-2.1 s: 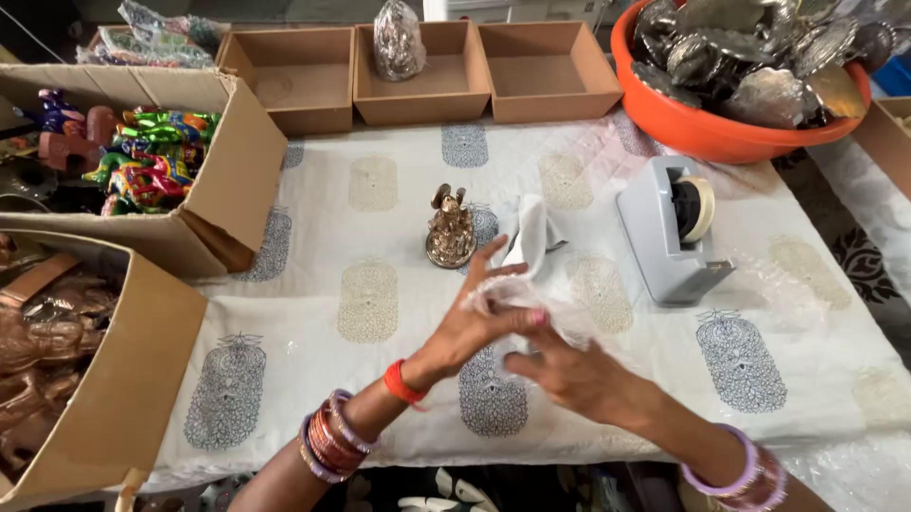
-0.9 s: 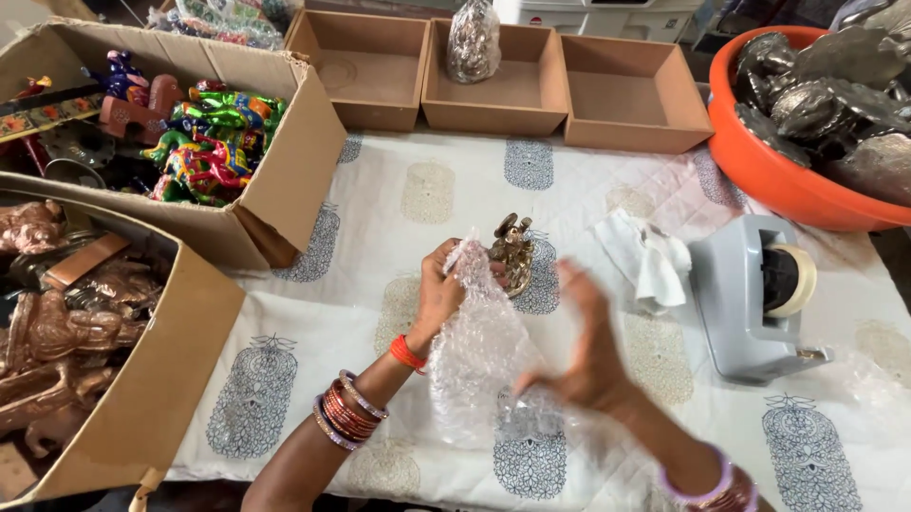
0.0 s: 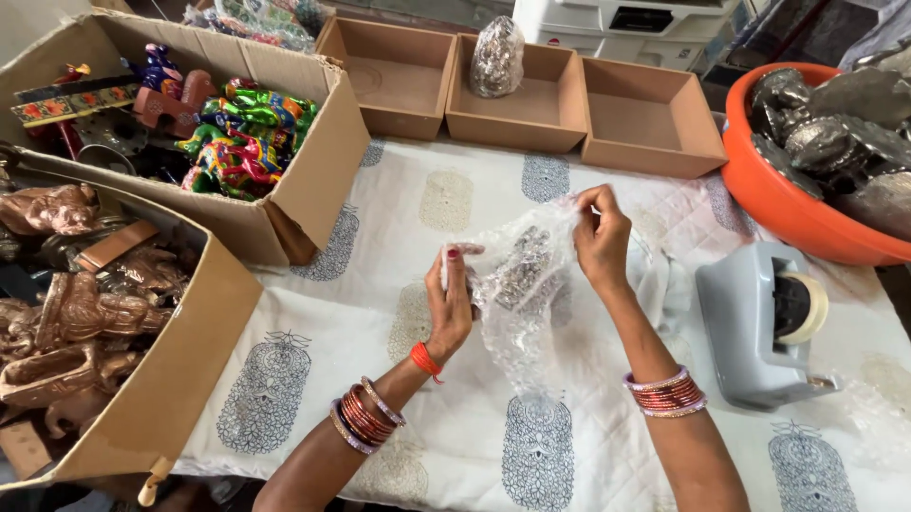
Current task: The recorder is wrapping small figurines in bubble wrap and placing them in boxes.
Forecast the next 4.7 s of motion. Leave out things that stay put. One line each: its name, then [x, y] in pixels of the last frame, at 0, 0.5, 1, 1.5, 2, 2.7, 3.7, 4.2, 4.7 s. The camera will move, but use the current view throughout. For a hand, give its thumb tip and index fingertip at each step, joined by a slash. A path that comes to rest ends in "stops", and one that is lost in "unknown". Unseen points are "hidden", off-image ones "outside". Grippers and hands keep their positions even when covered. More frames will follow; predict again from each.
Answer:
small metallic figurine: [524, 267] [524, 267] [524, 267] [524, 267] [524, 267] [553, 306] [573, 300] [562, 299] [561, 296]
clear bubble wrap sheet: [521, 292] [508, 300] [520, 337] [549, 336] [547, 329] [544, 321] [558, 318] [554, 313] [554, 308]
left hand: [452, 249]/[478, 252] [458, 261]/[471, 266] [494, 261]/[499, 279] [493, 261]/[504, 263] [512, 249]/[503, 227] [522, 258]/[526, 257] [591, 323]/[578, 254] [544, 359]/[538, 250] [552, 338]/[543, 238]
right hand: [580, 202]/[583, 203] [523, 245]/[508, 229] [584, 308]/[573, 298] [612, 284]/[612, 260] [604, 275]/[610, 260] [601, 292]/[586, 279] [559, 338]/[579, 279] [582, 329]/[585, 273] [564, 341]/[579, 266]

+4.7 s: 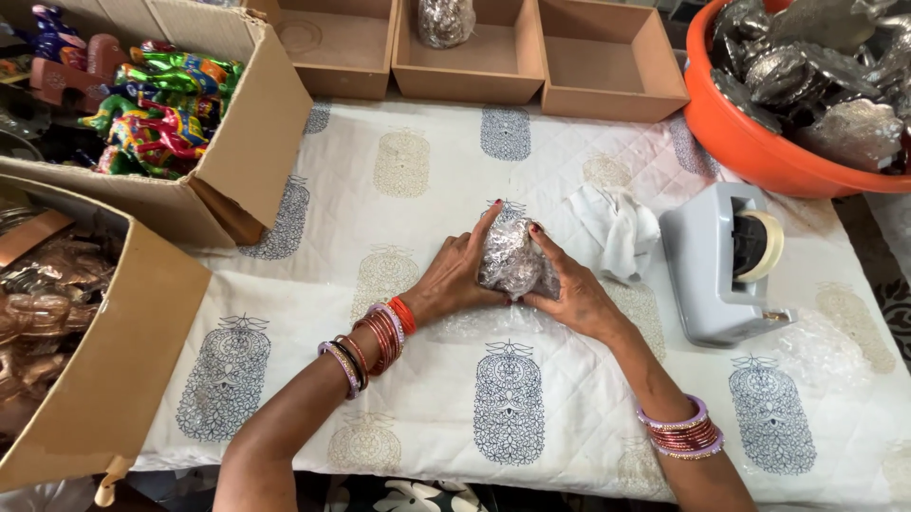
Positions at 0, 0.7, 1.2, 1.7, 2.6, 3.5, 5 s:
small metallic figurine: [512, 260] [544, 254] [543, 257] [521, 269] [516, 276] [497, 280] [509, 258]
clear bubble wrap sheet: [511, 273] [534, 244] [530, 260] [525, 268] [516, 270] [509, 272] [505, 249]
left hand: [509, 304]/[495, 199] [512, 249]/[556, 239] [518, 245]/[567, 288] [480, 316]/[487, 320] [496, 293]/[501, 260] [448, 233]/[428, 215] [479, 271]/[482, 219]
right hand: [523, 305]/[534, 227] [618, 262]/[612, 194] [566, 239]/[579, 210] [540, 253]/[551, 213] [557, 292]/[545, 255] [611, 256]/[601, 229] [515, 280]/[516, 246]

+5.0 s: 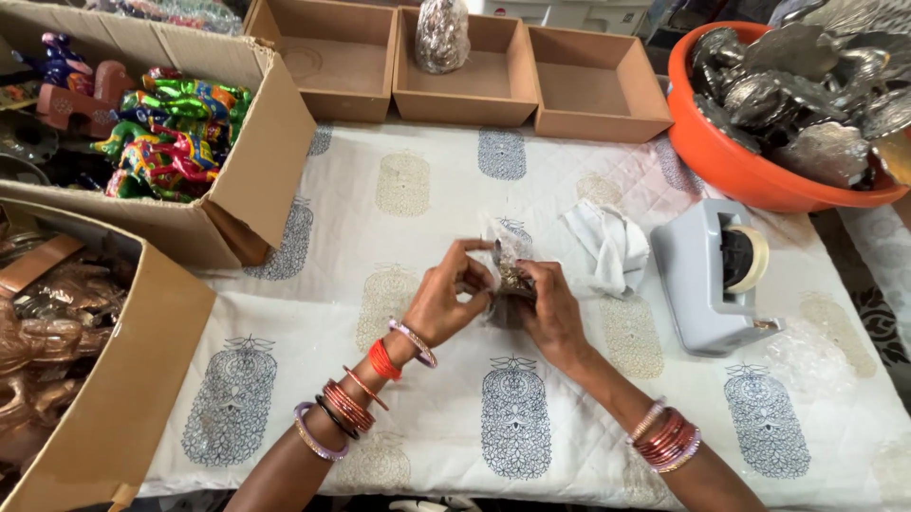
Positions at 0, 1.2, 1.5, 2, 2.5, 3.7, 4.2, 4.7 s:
small metallic figurine: [512, 279] [503, 290] [504, 293] [497, 284] [492, 291] [498, 287] [501, 287] [500, 294]
clear bubble wrap sheet: [508, 270] [499, 275] [497, 279] [494, 272] [490, 280] [496, 271] [508, 279] [513, 283]
left hand: [484, 293]/[486, 242] [482, 289]/[470, 257] [491, 305]/[492, 272] [494, 303]/[490, 270] [469, 268]/[465, 263] [498, 285]/[495, 277] [487, 298]/[502, 287] [493, 299]/[503, 289]
right hand: [517, 299]/[519, 268] [492, 271]/[500, 251] [512, 254]/[515, 250] [518, 294]/[507, 282] [507, 311]/[498, 290] [515, 306]/[508, 287] [540, 305]/[551, 235] [564, 280]/[550, 260]

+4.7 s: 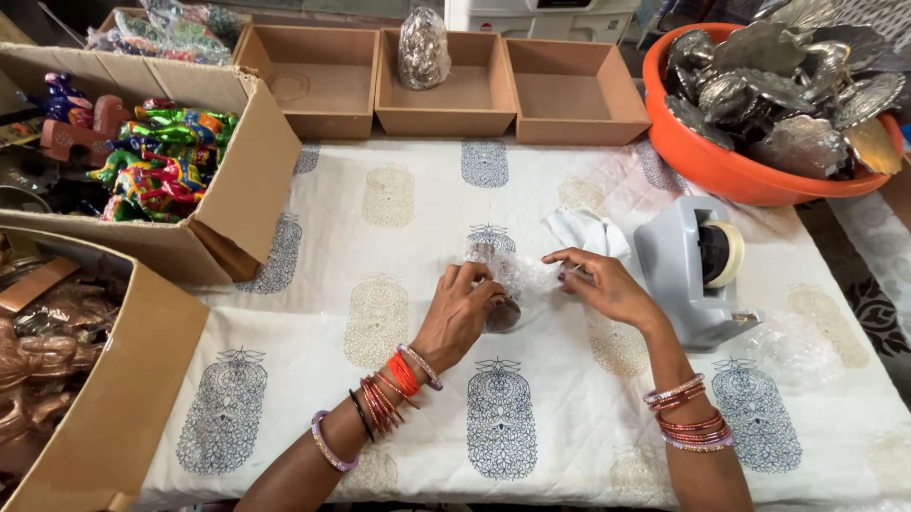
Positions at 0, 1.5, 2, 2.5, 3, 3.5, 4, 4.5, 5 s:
small metallic figurine: [497, 296] [499, 292] [499, 291] [498, 288] [496, 286] [503, 275] [499, 284] [496, 281] [493, 276]
clear bubble wrap sheet: [510, 284] [509, 279] [495, 277] [497, 274] [493, 272] [498, 261] [501, 274] [495, 269] [491, 261]
left hand: [490, 301]/[500, 290] [494, 303]/[505, 292] [492, 305]/[497, 298] [484, 302]/[494, 295] [482, 319]/[490, 281] [494, 299]/[500, 278] [492, 294]/[500, 283] [487, 293]/[500, 280] [501, 292]/[503, 285]
right hand: [560, 280]/[546, 261] [558, 267]/[548, 263] [539, 308]/[517, 291] [511, 328]/[506, 315] [506, 333]/[496, 307] [512, 342]/[493, 305] [535, 334]/[536, 277] [526, 328]/[544, 285] [524, 308]/[509, 305]

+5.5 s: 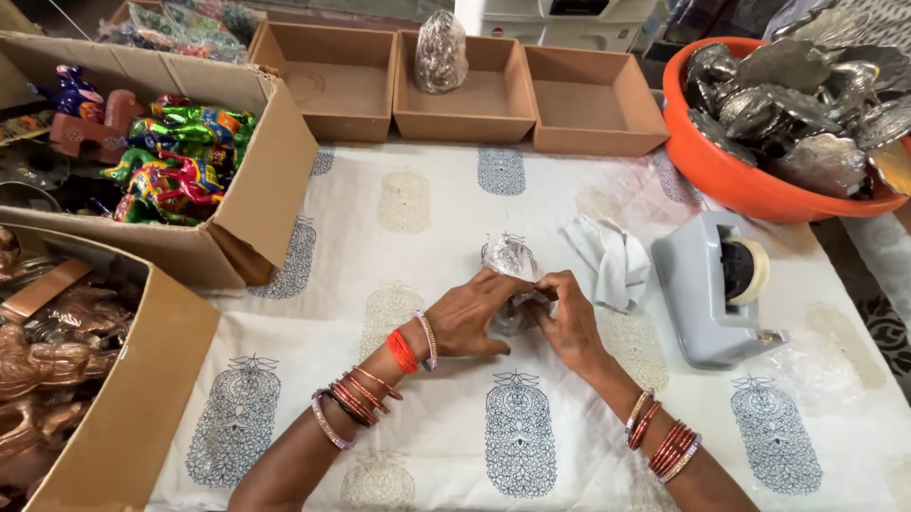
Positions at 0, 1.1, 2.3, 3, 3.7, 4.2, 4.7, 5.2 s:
clear bubble wrap sheet: [510, 276] [511, 272] [516, 284] [517, 284] [514, 286] [512, 279] [513, 274] [524, 291]
left hand: [510, 349]/[528, 288] [511, 309]/[520, 294] [497, 303]/[515, 293] [505, 305]/[518, 280] [507, 275]/[501, 262] [522, 304]/[511, 281] [525, 296]/[524, 285] [521, 301]/[521, 288]
right hand: [528, 305]/[544, 284] [520, 310]/[534, 283] [540, 274]/[520, 267] [544, 305]/[526, 262] [526, 316]/[523, 290] [525, 314]/[520, 293] [523, 313]/[532, 284] [543, 254]/[542, 258]

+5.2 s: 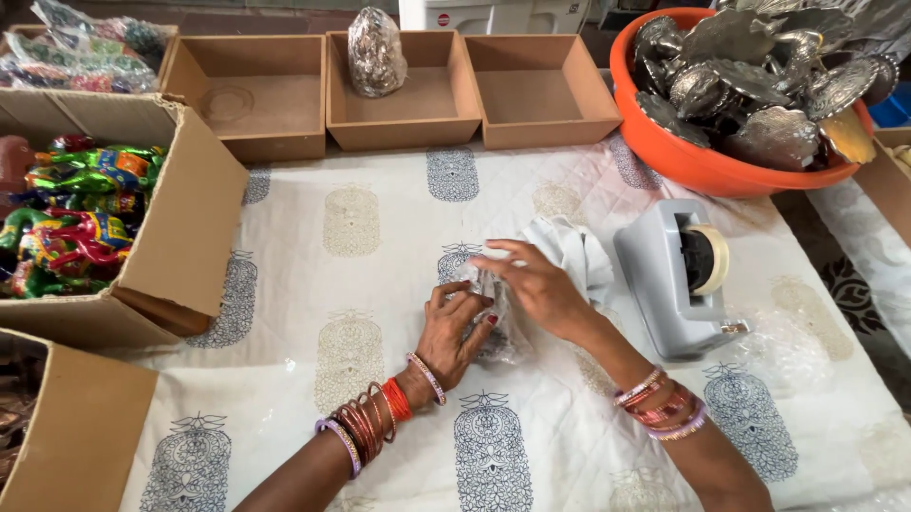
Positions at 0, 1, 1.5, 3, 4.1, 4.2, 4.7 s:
piece of clear tape: hidden hidden [733, 324] [706, 357] [491, 277] stops
left hand: [490, 321]/[489, 305] [491, 324]/[491, 310] [492, 322]/[490, 311] [492, 318]/[489, 305] [505, 336]/[501, 319] stops
right hand: [507, 271]/[505, 277] [668, 284]/[662, 261] [759, 320]/[749, 313] [715, 349]/[701, 349] [494, 272]/[489, 280] [492, 272]/[484, 279] [495, 285]/[484, 279]

